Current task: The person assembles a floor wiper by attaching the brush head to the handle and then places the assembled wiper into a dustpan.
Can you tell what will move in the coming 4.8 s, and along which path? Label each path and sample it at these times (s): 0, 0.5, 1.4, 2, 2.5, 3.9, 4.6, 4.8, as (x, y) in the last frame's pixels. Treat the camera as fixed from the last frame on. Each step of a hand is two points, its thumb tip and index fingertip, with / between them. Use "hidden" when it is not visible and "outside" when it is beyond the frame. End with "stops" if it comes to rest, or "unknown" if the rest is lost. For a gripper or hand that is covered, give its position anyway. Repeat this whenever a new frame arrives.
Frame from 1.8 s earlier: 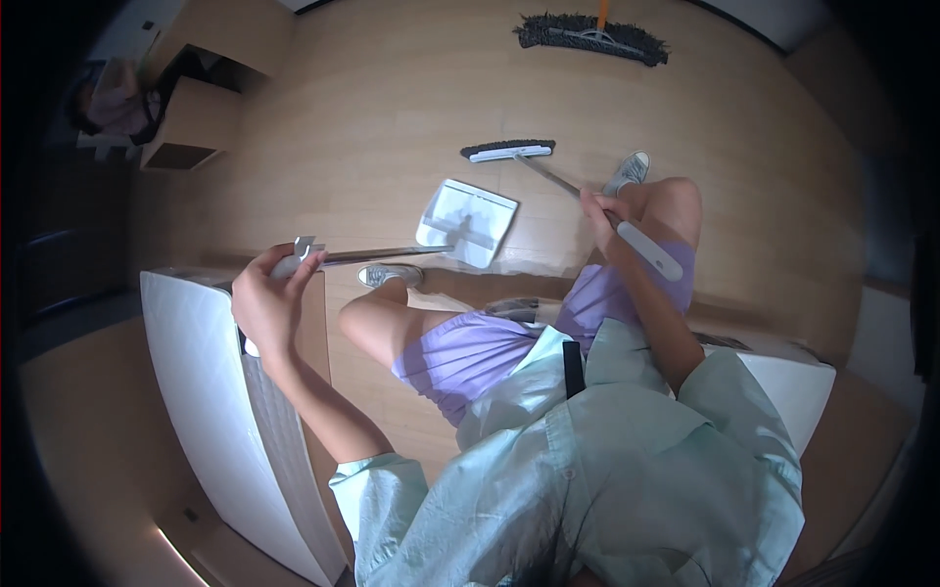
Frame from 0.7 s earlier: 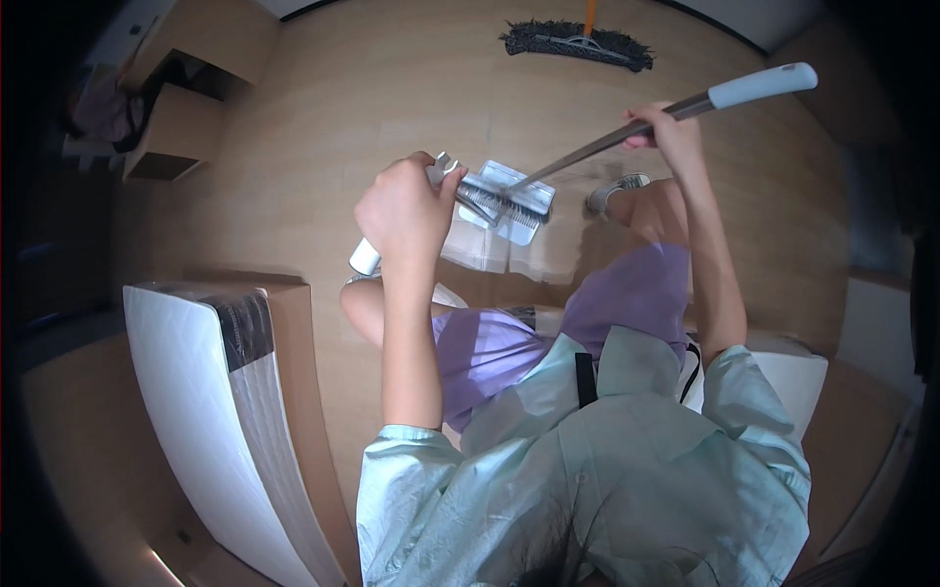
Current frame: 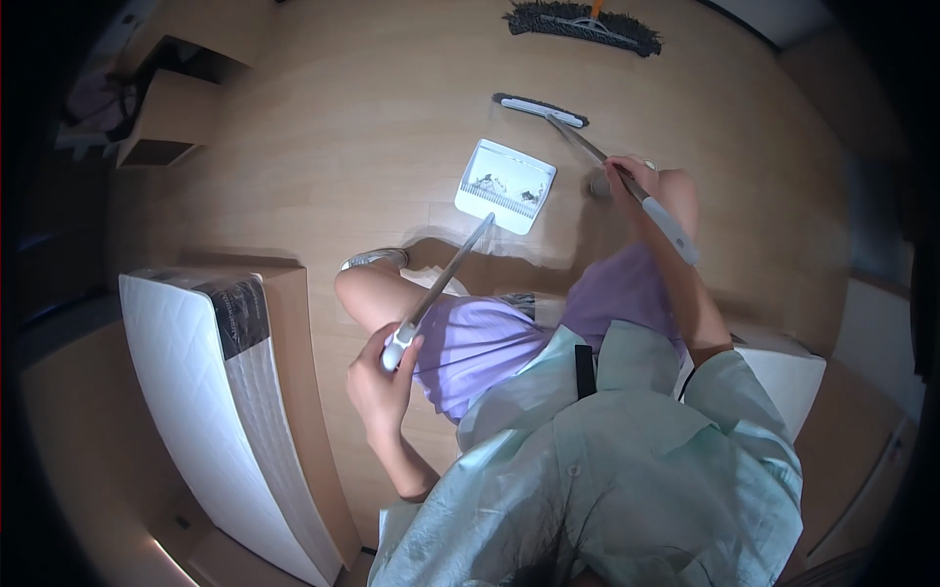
long-handled broom with dark bristles: (545, 113) (543, 115) (544, 116) (542, 116) (540, 118) (514, 102) (512, 178) (519, 123)
white long-handled dustpan: (502, 191) (496, 201) (449, 122) (440, 93) (444, 121) (472, 212) stops
left hand: (418, 339)/(394, 326) (432, 349)/(431, 273) (461, 293)/(423, 252) (451, 270)/(425, 207) (440, 270)/(422, 208) (399, 212)/(402, 184) (419, 187)/(395, 193) (418, 186)/(395, 194)
right hand: (608, 164)/(606, 162) (600, 160)/(598, 156) (604, 171)/(604, 166) (604, 173)/(603, 168) (605, 170)/(602, 168) (580, 115)/(579, 115) (623, 83)/(626, 104) (590, 60)/(593, 77)

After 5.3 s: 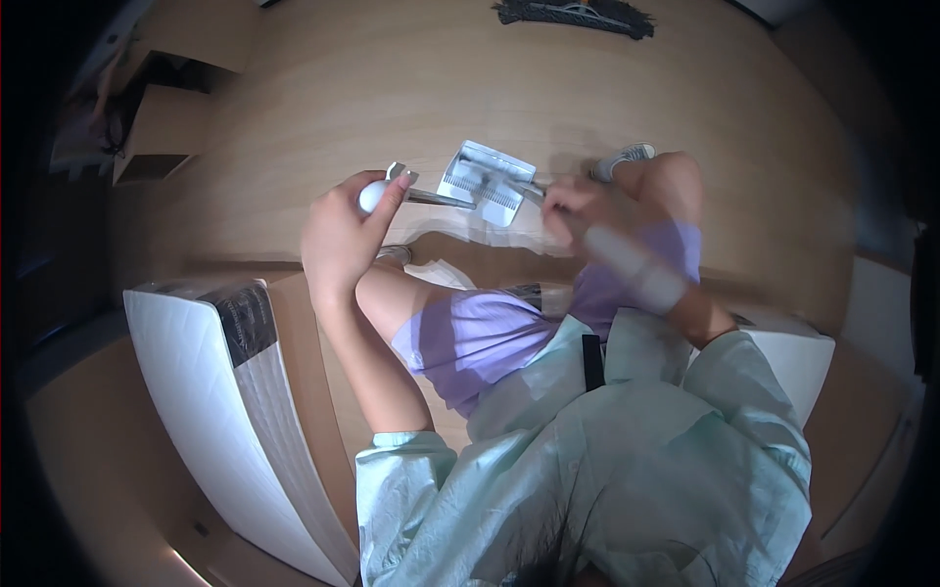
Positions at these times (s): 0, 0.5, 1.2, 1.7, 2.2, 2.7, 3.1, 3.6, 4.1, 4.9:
long-handled broom with dark bristles: (502, 175) (526, 116) (493, 190) (523, 62) (519, 109) (494, 165) (436, 55) (460, 76) (501, 153) (551, 85)
white long-handled dustpan: (483, 189) (481, 191) (481, 200) (471, 191) (475, 190) (468, 190) (460, 192) (466, 187) (468, 185) (480, 190)
right hand: (546, 208)/(547, 204) (635, 67)/(632, 78) (666, 133)/(651, 147) (545, 72)/(548, 78) (536, 195)/(548, 192) (607, 79)/(597, 99) (441, 59)/(456, 65) (530, 114)/(535, 118) (519, 152)/(550, 166) (572, 47)/(601, 82)

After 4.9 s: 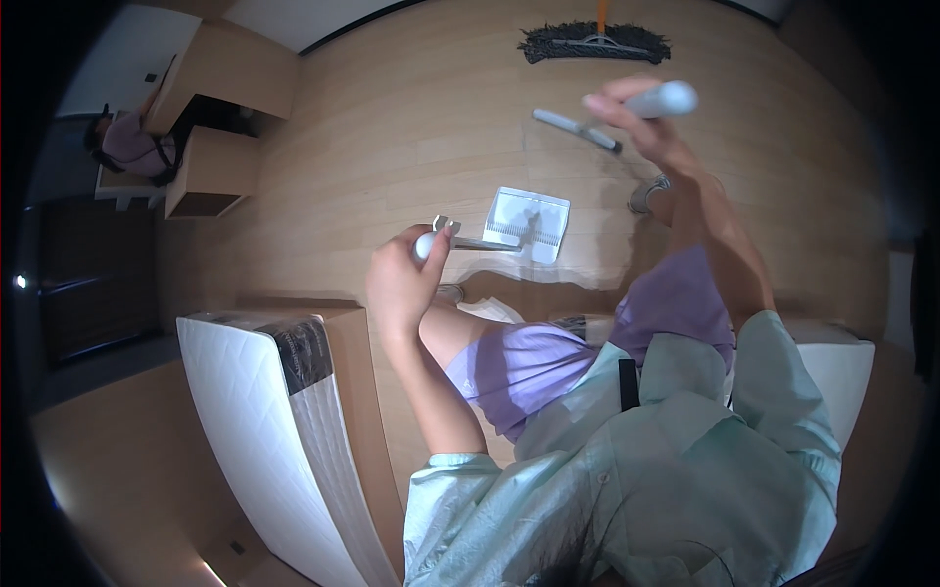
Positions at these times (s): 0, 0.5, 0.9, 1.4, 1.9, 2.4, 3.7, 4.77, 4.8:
long-handled broom with dark bristles: (579, 129) (579, 180) (544, 204) (630, 113) (528, 206) (581, 105) (578, 99) (559, 162) (569, 158)
white long-handled dustpan: (524, 229) (528, 227) (529, 229) (540, 222) (539, 221) (539, 218) (520, 218) (504, 242) (503, 241)
left hand: (450, 229)/(436, 235) (454, 232)/(436, 235) (457, 230)/(438, 233) (459, 231)/(441, 233) (455, 233)/(438, 235) (447, 249)/(429, 248) (463, 235)/(444, 247) (402, 298)/(374, 301) (394, 300)/(366, 302)
right hand: (593, 92)/(622, 122) (536, 320)/(552, 308) (718, 174)/(716, 188) (579, 199)/(599, 195) (641, 244)/(643, 239) (651, 113)/(670, 123) (553, 201)/(570, 188) (676, 67)/(686, 87) (670, 70)/(679, 88)

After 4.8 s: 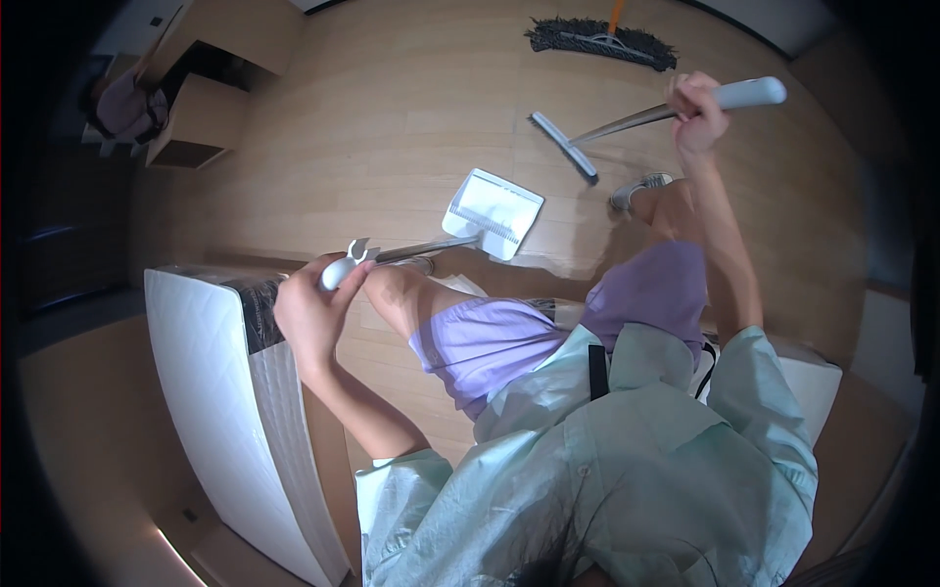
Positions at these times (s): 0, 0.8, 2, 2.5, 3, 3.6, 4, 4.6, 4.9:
long-handled broom with dark bristles: (567, 147) (488, 176) (598, 126) (521, 158) (465, 196) (563, 110) (493, 192) (478, 148) (456, 123)
white long-handled dustpan: (491, 217) (428, 218) (454, 235) (468, 232) (460, 223) (478, 201) (480, 210) (464, 136) (446, 99)
left hand: (375, 263)/(345, 263) (409, 185)/(388, 173) (378, 201)/(352, 192) (403, 144)/(409, 179) (420, 157)/(410, 179) (424, 156)/(410, 168) (415, 159)/(402, 174) (404, 177)/(388, 173) (413, 191)/(403, 174)
right hand: (682, 83)/(688, 101) (536, 222)/(561, 222) (641, 58)/(648, 71) (511, 194)/(530, 192) (679, 40)/(677, 64) (543, 214)/(550, 205) (536, 304)/(545, 285) (657, 120)/(665, 150) (622, 136)/(639, 163)

